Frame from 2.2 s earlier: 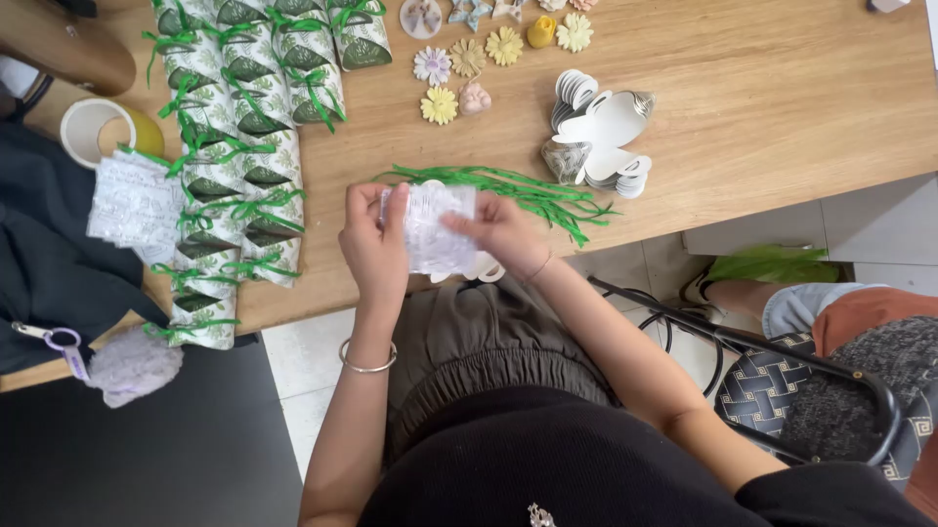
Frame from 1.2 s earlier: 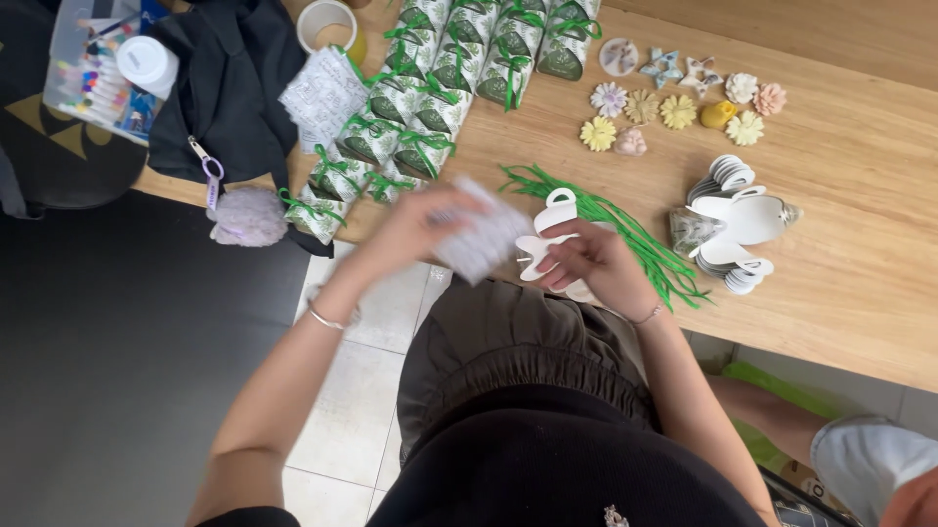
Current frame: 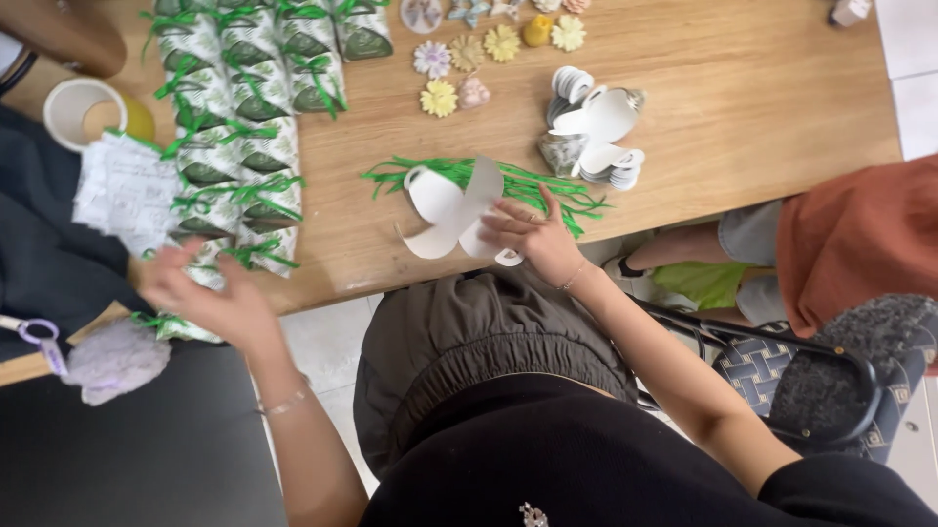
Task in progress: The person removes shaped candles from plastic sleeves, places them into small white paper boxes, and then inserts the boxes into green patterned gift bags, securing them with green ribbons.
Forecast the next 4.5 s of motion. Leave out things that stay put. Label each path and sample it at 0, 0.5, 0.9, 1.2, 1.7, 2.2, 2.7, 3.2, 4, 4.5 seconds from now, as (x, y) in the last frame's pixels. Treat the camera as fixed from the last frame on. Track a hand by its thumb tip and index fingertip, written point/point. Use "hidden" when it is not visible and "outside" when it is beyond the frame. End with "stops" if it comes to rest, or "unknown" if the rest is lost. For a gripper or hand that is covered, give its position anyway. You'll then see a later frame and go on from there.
unfolded white paper box: (460, 217) (615, 103) (591, 106) (595, 106) (606, 118) stops
green patterned paper box with white inside: (270, 249) (270, 249) (270, 249) (270, 249) (278, 234) (442, 217) (464, 214) (477, 235) (480, 233) (474, 219)
green ribbon: (261, 253) (261, 253) (261, 253) (261, 253) (271, 235) (439, 212) (476, 200) (470, 204) (471, 198) (468, 191)
left hand: (228, 261)/(179, 241) (329, 235)/(326, 225) (335, 234)/(337, 226) (327, 262)/(318, 244) (264, 250)/(254, 230) (436, 213)/(422, 211) (473, 242)/(461, 211) (467, 210)/(463, 206) (475, 212)/(478, 204) (465, 199)/(463, 193)
right hand: (509, 247)/(484, 241) (649, 165)/(625, 144) (624, 150)/(594, 149) (628, 149)/(590, 128) (498, 216)/(479, 200) (463, 221)/(457, 197) (502, 178)/(500, 179) (477, 212)/(477, 201) (477, 204)/(482, 201) (481, 197)/(488, 188)

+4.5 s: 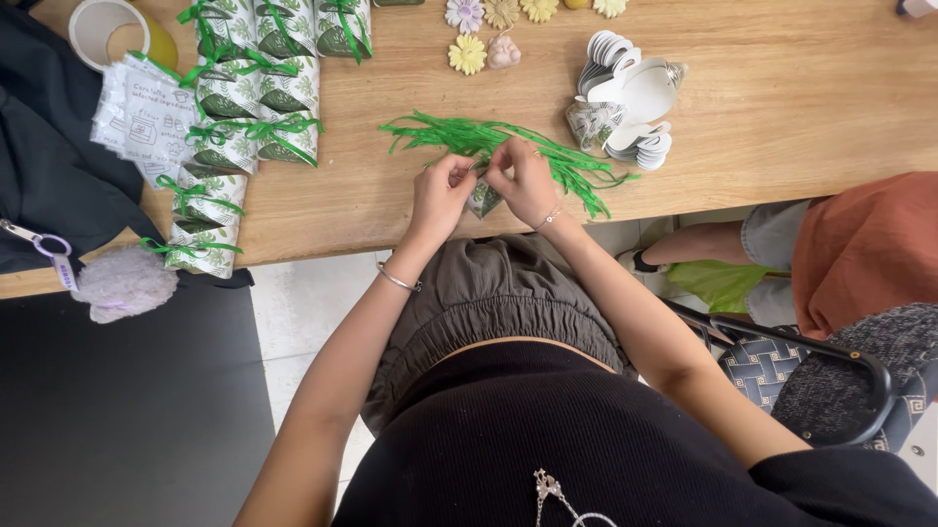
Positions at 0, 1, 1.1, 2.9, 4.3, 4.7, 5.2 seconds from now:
green ribbon: (481, 167) (522, 165) (518, 155) hidden hidden hidden hidden
left hand: (475, 173)/(474, 167) (474, 172)/(473, 168) (465, 163)/(459, 167) (465, 164)/(464, 162) (454, 207)/(482, 173) (449, 214)/(483, 172) (456, 206)/(484, 174)
right hand: (492, 172)/(500, 164) (536, 153)/(539, 151) (554, 149)/(559, 147) (226, 518)/(187, 506) (263, 514)/(223, 487) (276, 511)/(243, 485) (263, 476)/(273, 465)

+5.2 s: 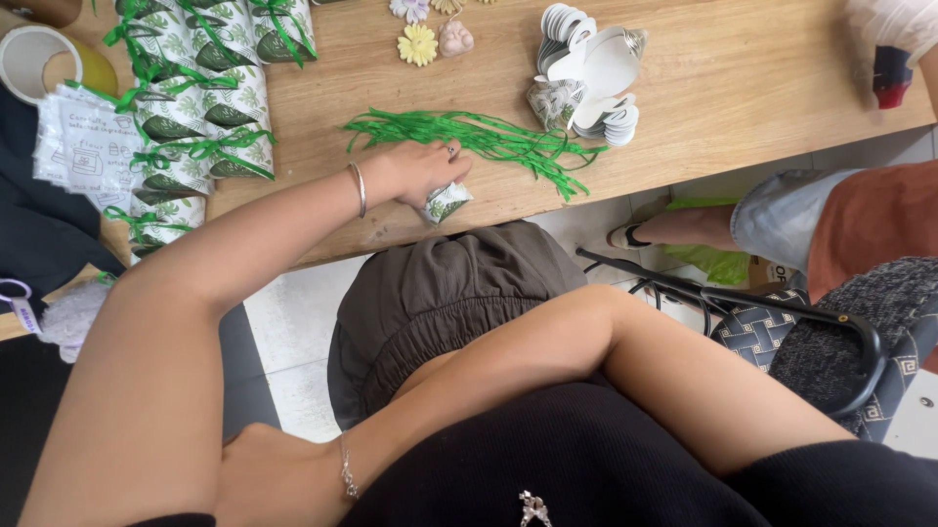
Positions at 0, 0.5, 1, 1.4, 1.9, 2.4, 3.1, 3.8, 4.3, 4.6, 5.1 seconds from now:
green patterned paper box with white inside: (446, 202) (443, 196) (448, 205) (451, 208) (445, 201) (425, 218) (447, 196) (443, 199) (462, 214) stops
clear printed plastic sleeve: hidden hidden hidden hidden hidden hidden (441, 191) (437, 196) (444, 128) (437, 148) (447, 170)
green leaf-shaped candle: hidden hidden hidden hidden hidden hidden (443, 190) (437, 196) (445, 130) (437, 146) (449, 175)
left hand: (429, 208)/(454, 173) (442, 200)/(437, 175) (449, 209)/(443, 204) (455, 216)/(442, 205) (467, 209)/(438, 190) (427, 212)/(421, 198) (443, 230)/(409, 164) (441, 233)/(405, 168) (439, 160)/(419, 133) (432, 153)/(430, 135) (438, 151)/(414, 109)
right hand: (254, 518)/(263, 505) (479, 181)/(476, 175) (458, 189)/(466, 193) (464, 189)/(468, 200) (472, 195)/(459, 186) (436, 206)/(439, 190) (498, 164)/(485, 142) (443, 195)/(457, 186) (471, 153)/(473, 132) (480, 126)/(472, 121) (468, 165)/(446, 130)

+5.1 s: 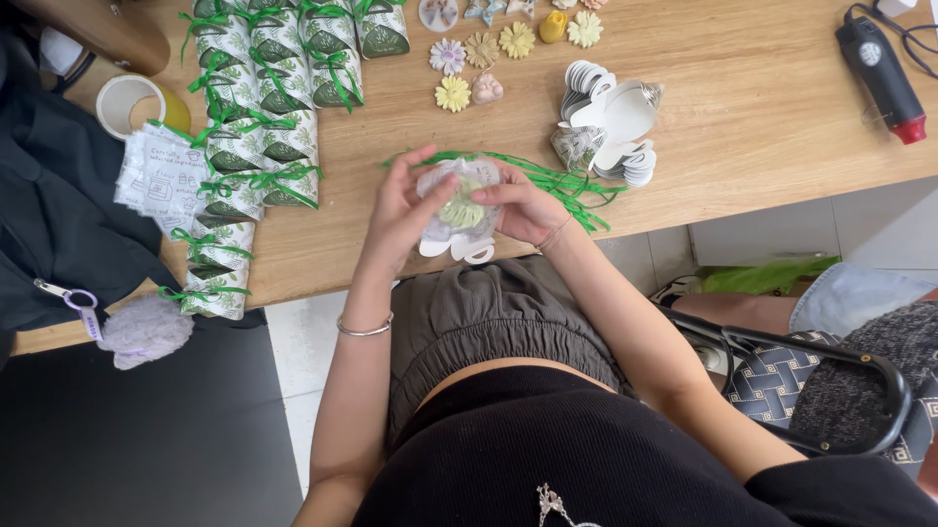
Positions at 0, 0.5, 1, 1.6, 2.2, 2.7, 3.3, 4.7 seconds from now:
clear printed plastic sleeve: (460, 199) (442, 176) (426, 165) (413, 178) (404, 182) (452, 238) (445, 273) (461, 260)
green leaf-shaped candle: (462, 203) (435, 177) (439, 168) (500, 146) (504, 135) (495, 165) (483, 181) (475, 178)
left hand: (453, 183)/(434, 147) (437, 177)/(417, 152) (422, 164)/(410, 144) (367, 159)/(370, 162) (376, 165)/(363, 146) (427, 192)/(448, 172) (494, 226)/(468, 138) (478, 199)/(454, 157)
right hand: (480, 197)/(462, 165) (494, 177)/(490, 166) (481, 175)/(465, 161) (529, 135)/(508, 134) (540, 140)/(520, 117) (527, 141)/(500, 129) (491, 157)/(489, 145) (491, 182)/(482, 142)

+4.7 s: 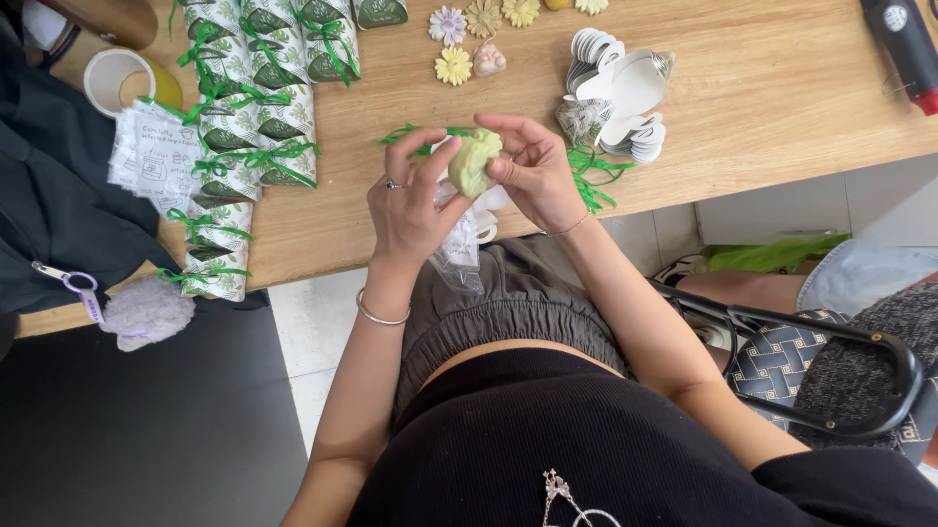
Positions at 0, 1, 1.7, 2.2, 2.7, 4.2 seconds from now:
clear printed plastic sleeve: (459, 247) (457, 245) (459, 245) (443, 258) (398, 282) (471, 258)
green leaf-shaped candle: (473, 161) (464, 146) (465, 138) (454, 144) (450, 166) (475, 132)
left hand: (477, 183)/(451, 139) (485, 179)/(431, 125) (490, 174)/(436, 107) (479, 177)/(435, 118) (441, 208)/(460, 139) (493, 168)/(443, 99)
right hand: (491, 165)/(481, 123) (474, 169)/(472, 117) (512, 130)/(484, 105) (504, 143)/(479, 118) (533, 145)/(510, 133) (495, 166)/(488, 119)

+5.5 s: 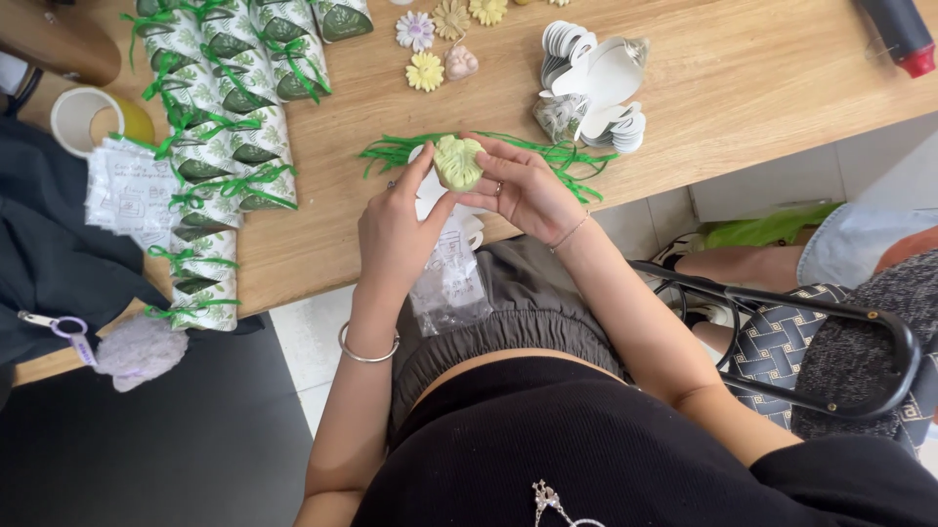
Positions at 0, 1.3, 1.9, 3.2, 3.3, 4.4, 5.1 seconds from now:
green patterned paper box with white inside: (451, 208) (451, 208) (451, 208) (451, 208) (451, 208) (434, 219) (441, 206)
clear printed plastic sleeve: (447, 281) (402, 172) (424, 153) (433, 235) (419, 241) (149, 197) (118, 195)
green leaf-shaped candle: (459, 161) (503, 54) (488, 53) stops
left hand: (459, 190)/(429, 142) (369, 208)/(372, 192) (411, 201)/(372, 163) (424, 198)/(416, 170) (399, 200)/(404, 188) (139, 198)/(144, 165) (425, 234)/(401, 195)
right hand: (487, 152)/(462, 133) (508, 59)/(519, 33) (440, 160)/(427, 146) (453, 192)/(454, 186) (455, 190)/(456, 186) (487, 186)/(486, 188) (481, 241)/(444, 228)

